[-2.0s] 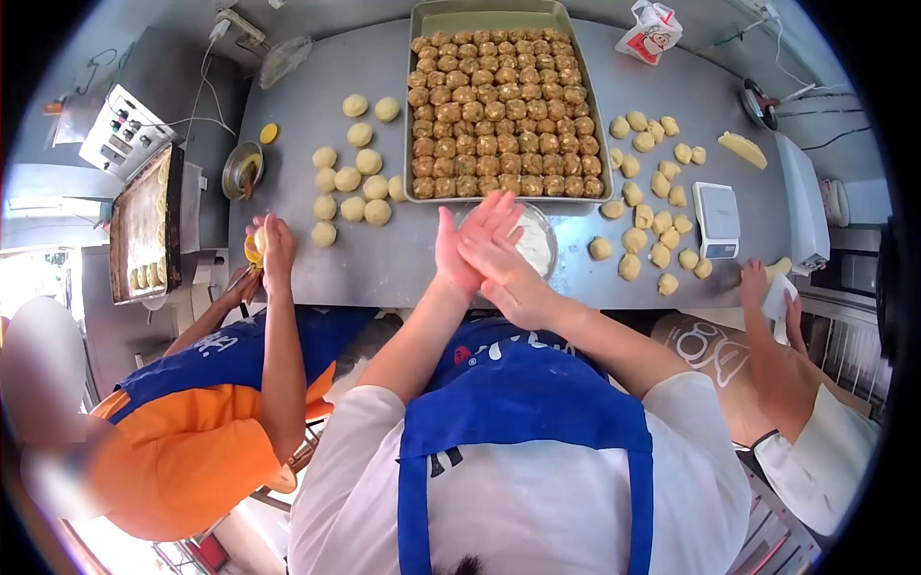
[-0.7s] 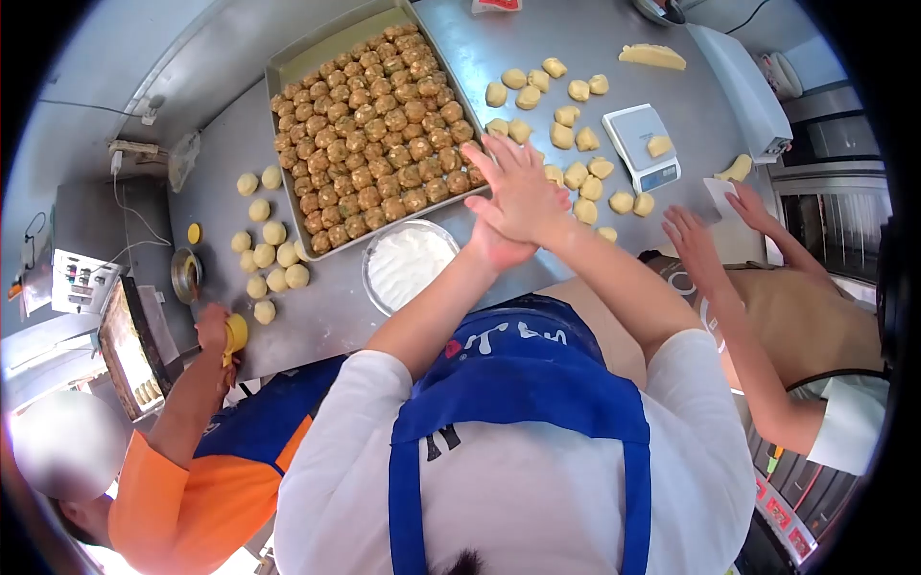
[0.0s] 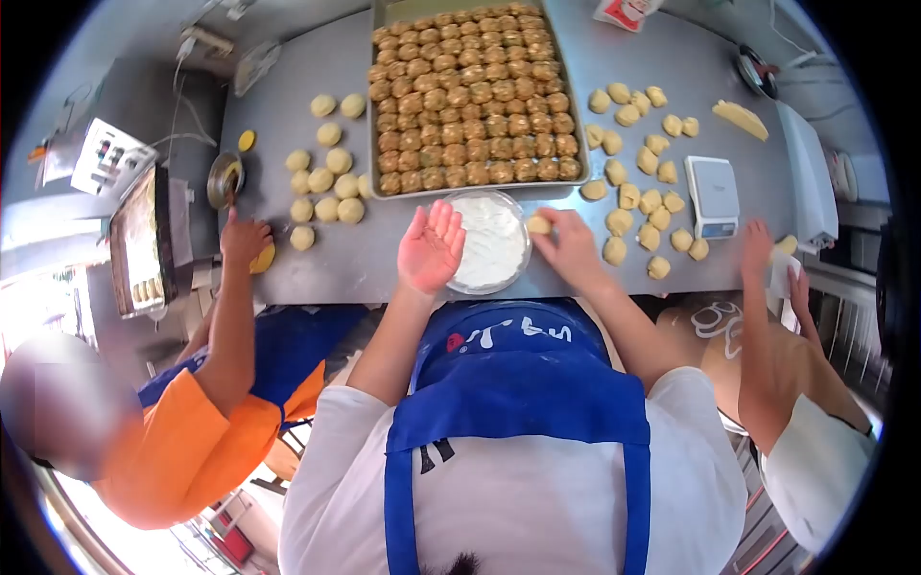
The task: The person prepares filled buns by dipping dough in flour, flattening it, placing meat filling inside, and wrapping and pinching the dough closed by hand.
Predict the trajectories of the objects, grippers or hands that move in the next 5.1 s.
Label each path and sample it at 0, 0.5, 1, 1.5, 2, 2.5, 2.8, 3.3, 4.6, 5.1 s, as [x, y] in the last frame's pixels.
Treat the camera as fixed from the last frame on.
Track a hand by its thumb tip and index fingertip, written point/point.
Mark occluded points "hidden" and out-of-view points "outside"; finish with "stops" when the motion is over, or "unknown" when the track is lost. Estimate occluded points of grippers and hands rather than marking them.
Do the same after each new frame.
pale yellow dough piece: [538, 224] [393, 281] [397, 262] [394, 271] [389, 286] [353, 269] [396, 207] [383, 236] [410, 223] [395, 223]
brown meat filling ball: hidden hidden hidden hidden hidden hidden hidden [400, 103] [432, 214] [415, 219]
left hand: [419, 211]/[432, 203] [397, 243]/[418, 237] [385, 236]/[397, 228] [329, 220]/[417, 195] [356, 200]/[423, 181] [284, 198]/[382, 141] [377, 207]/[400, 191] [384, 228]/[397, 220] [410, 207]/[436, 184] [392, 211]/[414, 185]
right hand: [537, 238]/[544, 219] [404, 295]/[391, 274] [434, 295]/[409, 265] [328, 322]/[320, 221] [362, 218]/[368, 222] [407, 267]/[389, 248] [386, 153]/[385, 136] [410, 113]/[398, 101] [435, 222]/[424, 178] [422, 210]/[404, 186]

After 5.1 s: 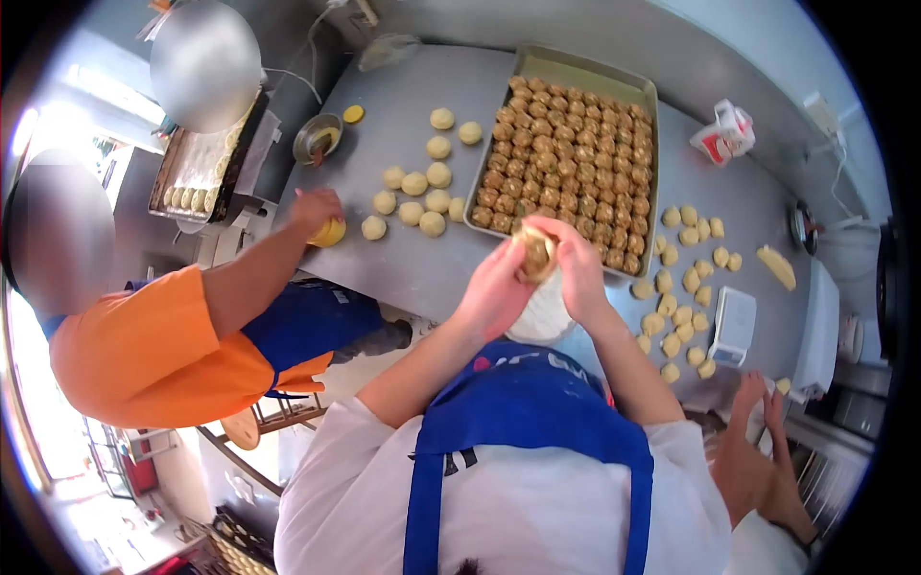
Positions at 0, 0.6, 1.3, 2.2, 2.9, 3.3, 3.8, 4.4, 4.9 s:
pale yellow dough piece: [534, 253] [527, 251] [535, 238] [525, 262] [541, 277] [495, 326] [388, 241] stops
pale yellow dough piece: hidden hidden hidden [628, 303] [628, 303] [628, 303] [628, 303] [631, 305] [523, 298]
left hand: [519, 241]/[540, 229] [521, 263]/[525, 223] [534, 251]/[521, 209] [519, 262]/[530, 229] [495, 261]/[538, 260] [503, 306]/[505, 310] [472, 265]/[500, 270] [474, 276]/[500, 279] [477, 278]/[502, 276]
right hand: [547, 252]/[538, 226] [523, 251]/[508, 251] [560, 238]/[533, 213] [531, 271]/[525, 233] [531, 264]/[524, 259] [545, 326]/[556, 289] [521, 343]/[526, 305] [626, 321]/[626, 302] [519, 307]/[524, 289]

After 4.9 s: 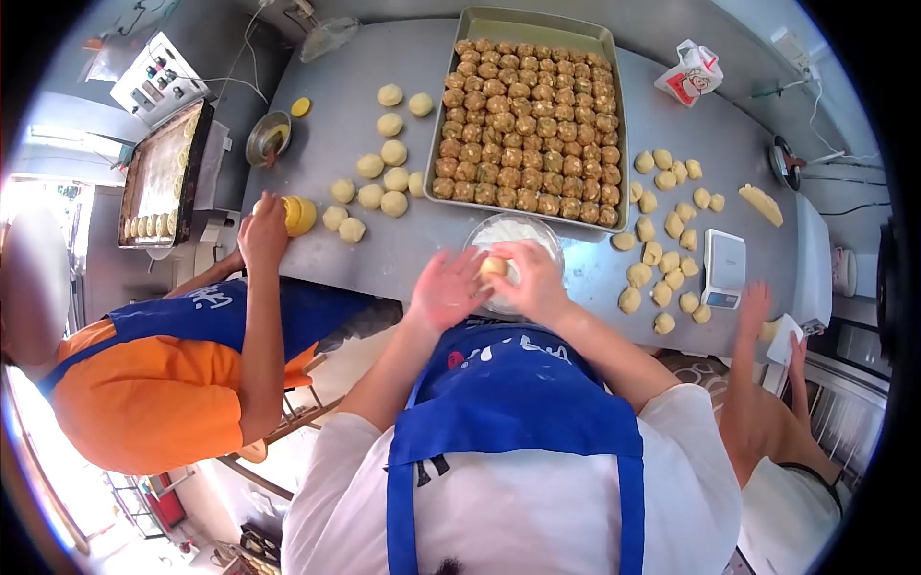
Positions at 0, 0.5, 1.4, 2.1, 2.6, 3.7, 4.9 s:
pale yellow dough piece: [494, 267] [487, 261] [470, 243] [437, 217] [458, 192] [510, 223] [490, 226]
brown meat filling ball: hidden hidden hidden [491, 97] [468, 172] [511, 225] hidden
left hand: [444, 252]/[471, 247] [431, 220]/[485, 206] [423, 213]/[503, 207] [428, 217]/[442, 213] [456, 186]/[471, 180] [486, 223]/[512, 196] [486, 223]/[493, 181]
right hand: [492, 277]/[494, 258] [449, 282]/[433, 225] [461, 224]/[459, 200] [501, 127]/[494, 110] [474, 191]/[465, 149] [503, 230]/[494, 197] [498, 212]/[480, 212]

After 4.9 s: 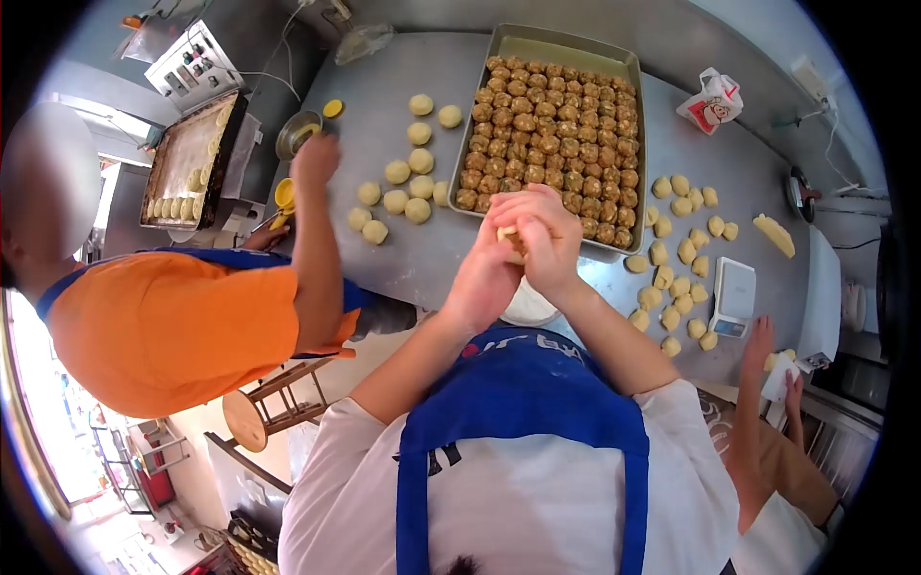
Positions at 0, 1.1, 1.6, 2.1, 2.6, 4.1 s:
pale yellow dough piece: [509, 236] [485, 259] [423, 271] [397, 236] stops
pale yellow dough piece: hidden hidden hidden [628, 288] [581, 279] hidden
left hand: [505, 233]/[515, 195] [461, 223]/[495, 211] [395, 253]/[421, 251] [508, 246]/[542, 261] [441, 266]/[466, 263] [444, 245]/[496, 211]
right hand: [518, 224]/[501, 223] [480, 270]/[470, 233] [512, 308]/[512, 274] [541, 311]/[540, 286] [576, 288]/[586, 270] [481, 272]/[461, 246]

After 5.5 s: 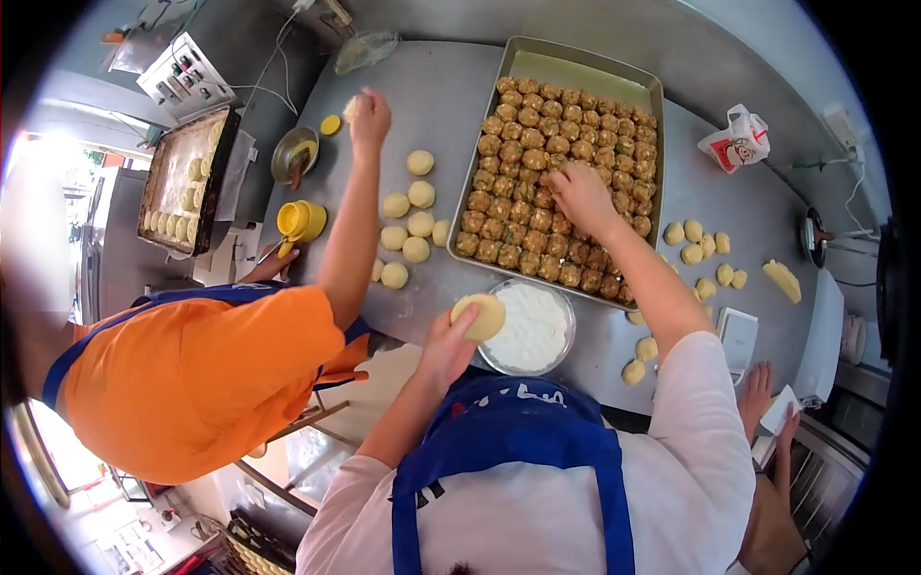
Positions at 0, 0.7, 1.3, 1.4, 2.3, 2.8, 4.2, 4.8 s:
pale yellow dough piece: [478, 316] [528, 339] [504, 357] [515, 370] [527, 353] [533, 328] [487, 339] [359, 302]
brown meat filling ball: [550, 178] [533, 332] [502, 352] [510, 367] [527, 354] [540, 326] hidden hidden
left hand: [472, 304]/[481, 297] [517, 329]/[540, 314] [478, 329]/[513, 316] [493, 344]/[523, 333] [510, 339]/[538, 306] [519, 331]/[513, 278] [449, 315]/[501, 297] [360, 302]/[352, 294]
right hand: [560, 195]/[554, 177] [514, 356]/[513, 308] [504, 376]/[517, 333] [510, 371]/[510, 334] [527, 350]/[510, 330] [556, 324]/[533, 310] [495, 335]/[474, 323] [522, 375]/[524, 345]

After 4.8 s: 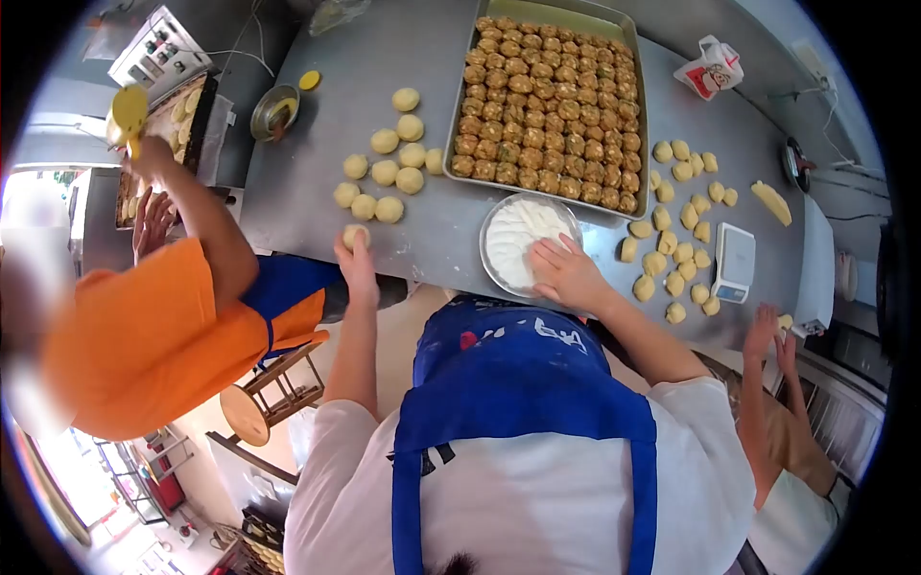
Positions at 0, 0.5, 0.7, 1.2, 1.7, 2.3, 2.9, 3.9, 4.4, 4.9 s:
pale yellow dough piece: [627, 249] [627, 249] [607, 251] [545, 260] [521, 254] [534, 286] [520, 241] [498, 186] [544, 206] [537, 225]
brown meat filling ball: hidden hidden hidden hidden hidden hidden hidden [552, 123] [546, 207] [539, 231]
left hand: [357, 232]/[347, 230] [535, 222]/[566, 240] [492, 214]/[525, 221] [459, 239]/[485, 237] [500, 204]/[536, 212] [479, 208]/[544, 201] [399, 166]/[526, 131] [493, 169]/[498, 168] [519, 190]/[545, 188] [518, 211]/[538, 198]
right hand: [538, 287]/[536, 255] [543, 296]/[541, 262] [621, 261]/[620, 240] [549, 265]/[552, 251] [522, 241]/[524, 211] [516, 243]/[509, 225] [540, 242]/[538, 221] [553, 132]/[566, 111] [528, 224]/[554, 174] [534, 245]/[533, 193]

